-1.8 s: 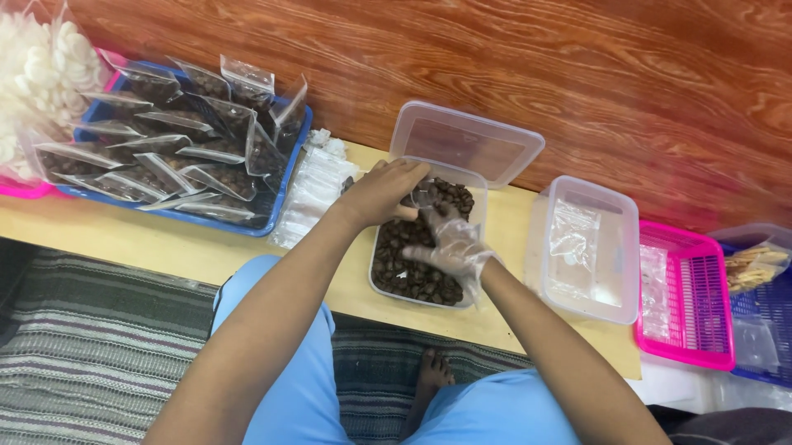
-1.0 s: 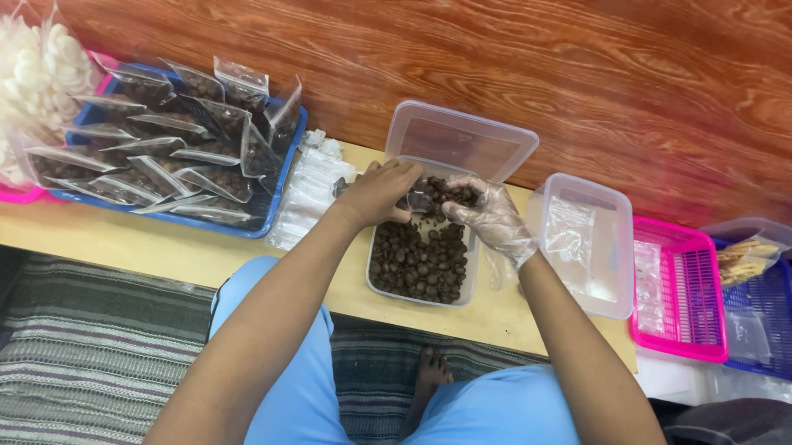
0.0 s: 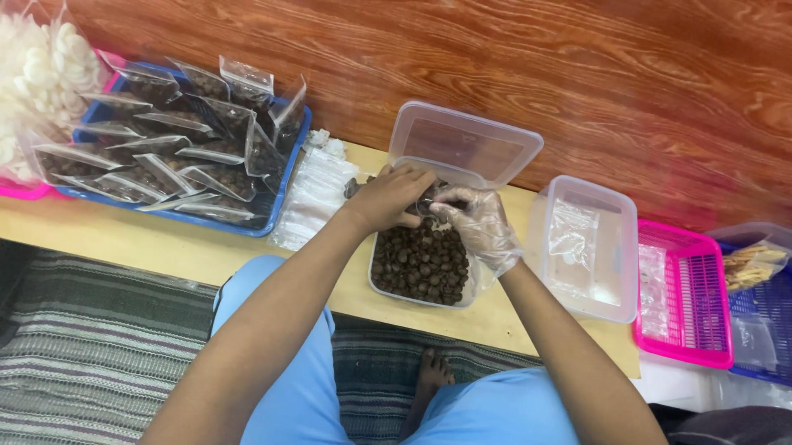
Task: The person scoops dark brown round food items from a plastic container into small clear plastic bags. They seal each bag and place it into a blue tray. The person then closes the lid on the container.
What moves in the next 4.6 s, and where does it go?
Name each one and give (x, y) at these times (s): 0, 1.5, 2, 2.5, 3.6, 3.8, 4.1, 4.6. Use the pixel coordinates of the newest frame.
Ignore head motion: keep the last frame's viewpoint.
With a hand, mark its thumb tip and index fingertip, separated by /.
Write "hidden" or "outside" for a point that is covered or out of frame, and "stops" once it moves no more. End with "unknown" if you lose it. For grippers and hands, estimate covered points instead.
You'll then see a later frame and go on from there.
small clear zip bag of brown pieces: (423, 204) (431, 194) (429, 191) (438, 196) (425, 185) stops
left hand: (414, 221)/(434, 183) (397, 213)/(421, 175) (385, 215)/(417, 177) (449, 222)/(449, 171) (434, 212)/(435, 164) (431, 207)/(430, 164) (434, 207)/(431, 161) (433, 206)/(432, 168)
right hand: (429, 210)/(431, 199) (455, 184)/(451, 181) (469, 182)/(460, 182) (450, 180)/(443, 183) (454, 206)/(434, 184) (447, 210)/(442, 195) (406, 257)/(413, 216) (433, 239)/(429, 225)

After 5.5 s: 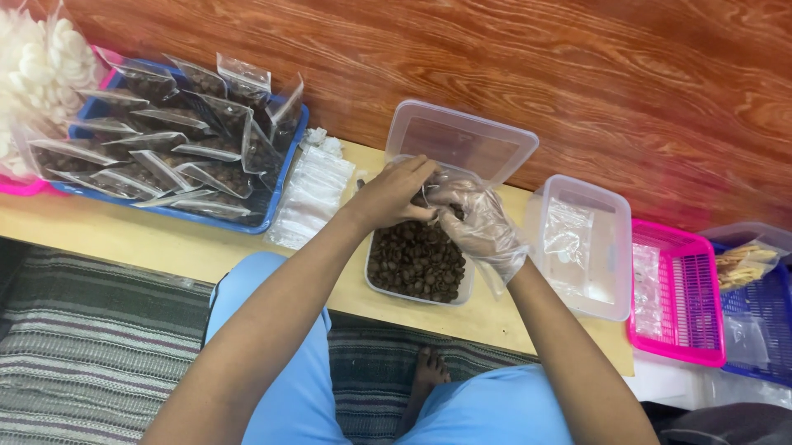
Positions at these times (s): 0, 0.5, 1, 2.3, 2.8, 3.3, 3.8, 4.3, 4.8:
small clear zip bag of brown pieces: (424, 193) (427, 196) (428, 198) (419, 229) (415, 228) (413, 216) (413, 218) stops
left hand: (439, 216)/(439, 175) (439, 217)/(442, 175) (439, 220)/(443, 176) (451, 210)/(455, 199) (453, 208)/(455, 207) (441, 186)/(442, 188) (451, 192)/(449, 188) stops
right hand: (434, 208)/(422, 194) (437, 216)/(426, 187) (442, 216)/(422, 188) (454, 194)/(459, 174) (450, 197)/(448, 178) (452, 190)/(468, 165) (451, 190)/(465, 172) (444, 194)/(457, 177) (443, 196)/(458, 180)

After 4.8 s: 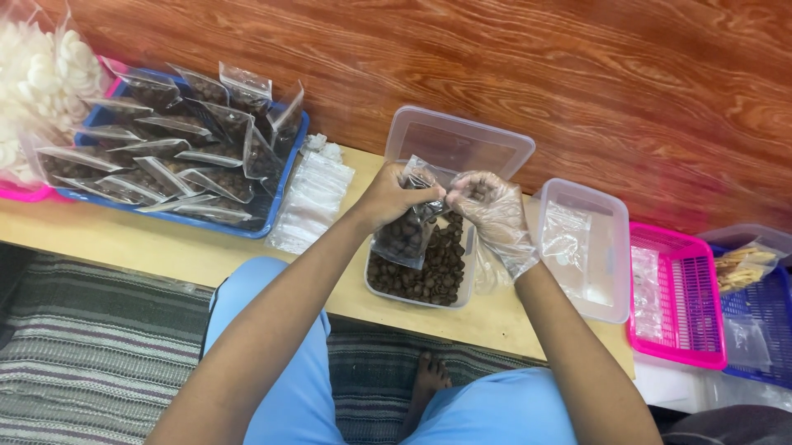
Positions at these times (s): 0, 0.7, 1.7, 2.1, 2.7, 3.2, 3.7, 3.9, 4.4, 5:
small clear zip bag of brown pieces: (406, 224) (406, 223) (410, 224) (420, 222) (415, 227) (420, 231) (419, 235) (415, 236) (427, 223) (428, 232)
left hand: (449, 196)/(442, 190) (444, 197)/(439, 186) (449, 190)/(444, 187) (447, 182)/(448, 180) (441, 185)/(445, 180) (442, 196)/(444, 189) (443, 202)/(444, 195) (442, 202)/(444, 195) (435, 188)/(436, 185) (442, 199)/(445, 196)
right hand: (440, 199)/(454, 183) (441, 192)/(453, 181) (443, 190)/(454, 173) (451, 190)/(464, 167) (447, 191)/(459, 173) (440, 188)/(452, 174) (441, 196)/(451, 179) (437, 203)/(447, 177) (451, 191)/(461, 175) (437, 199)/(444, 178)

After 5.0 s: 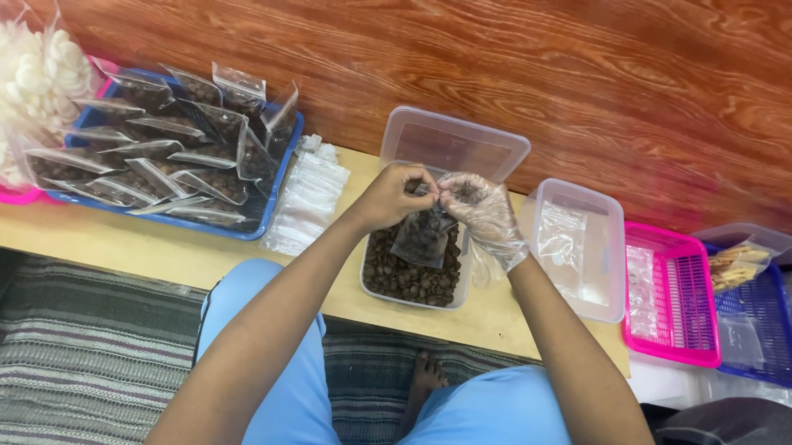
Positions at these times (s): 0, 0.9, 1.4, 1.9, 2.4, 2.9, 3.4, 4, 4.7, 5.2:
small clear zip bag of brown pieces: (423, 231) (419, 237) (421, 234) (428, 232) (423, 220) (420, 221) (434, 225) (439, 228) (391, 201) (270, 175)
left hand: (438, 198)/(440, 194) (433, 196)/(435, 196) (432, 191)/(437, 189) (442, 194)/(441, 195) (433, 183)/(430, 185) (426, 192)/(427, 191) (436, 198)/(436, 196) (433, 193)/(431, 193) (392, 178)/(384, 172) (258, 145)/(258, 141)
right hand: (432, 197)/(439, 176) (431, 195)/(438, 178) (435, 196)/(443, 180) (444, 196)/(443, 183) (440, 196)/(443, 180) (436, 197)/(437, 176) (435, 196)/(438, 181) (447, 190)/(446, 176) (404, 173)/(408, 160) (286, 141)/(265, 135)

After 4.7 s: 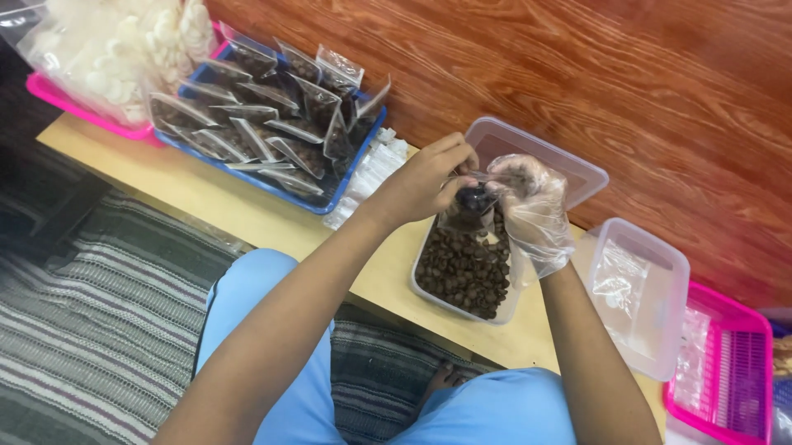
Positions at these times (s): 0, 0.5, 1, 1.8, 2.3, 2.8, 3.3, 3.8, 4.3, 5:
small clear zip bag of brown pieces: (469, 204) (358, 156) (331, 150) hidden hidden (342, 150) (338, 172) stops
translucent plastic container lid: (538, 167) (538, 167) (538, 167) (538, 167) (538, 167) (538, 167) (532, 170) (542, 188) (493, 192) (491, 235)
left hand: (475, 183)/(470, 175) (356, 127)/(359, 123) (325, 130)/(325, 131) (329, 156)/(340, 125) (337, 158)/(344, 149) (333, 159)/(336, 158) (425, 197)/(419, 197) (443, 238)/(445, 203) (434, 127)/(452, 169) (460, 216)/(467, 212)
right hand: (484, 180)/(493, 168) (383, 128)/(367, 119) (371, 125)/(342, 122) (355, 126)/(335, 127) (333, 158)/(333, 139) (350, 163)/(342, 144) (518, 156)/(521, 131) (543, 187)/(544, 182) (550, 214)/(545, 217) (542, 229)/(534, 229)

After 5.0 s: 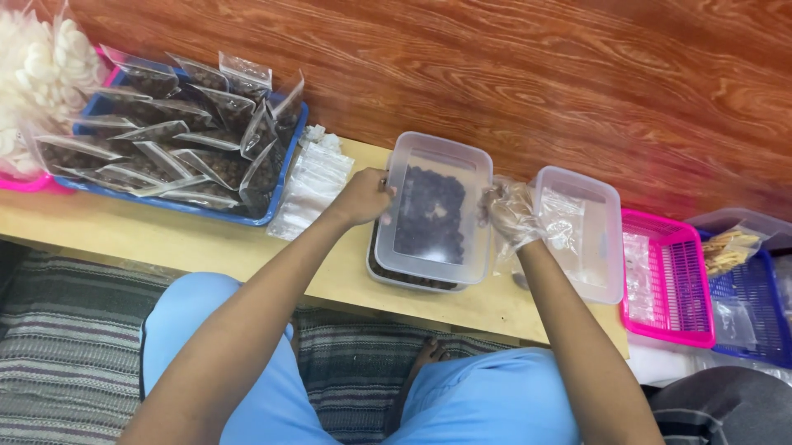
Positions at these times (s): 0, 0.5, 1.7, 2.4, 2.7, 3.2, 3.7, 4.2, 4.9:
left hand: (398, 196)/(405, 191) (381, 204)/(378, 202) (437, 292)/(423, 202) stops
right hand: (480, 191)/(473, 194) (474, 204)/(475, 204) (461, 287)/(464, 257) (466, 283)/(478, 264) (467, 282)/(474, 259) (478, 173)/(478, 182) (469, 169)/(472, 172) (468, 169)/(474, 172) (396, 154)/(398, 150)

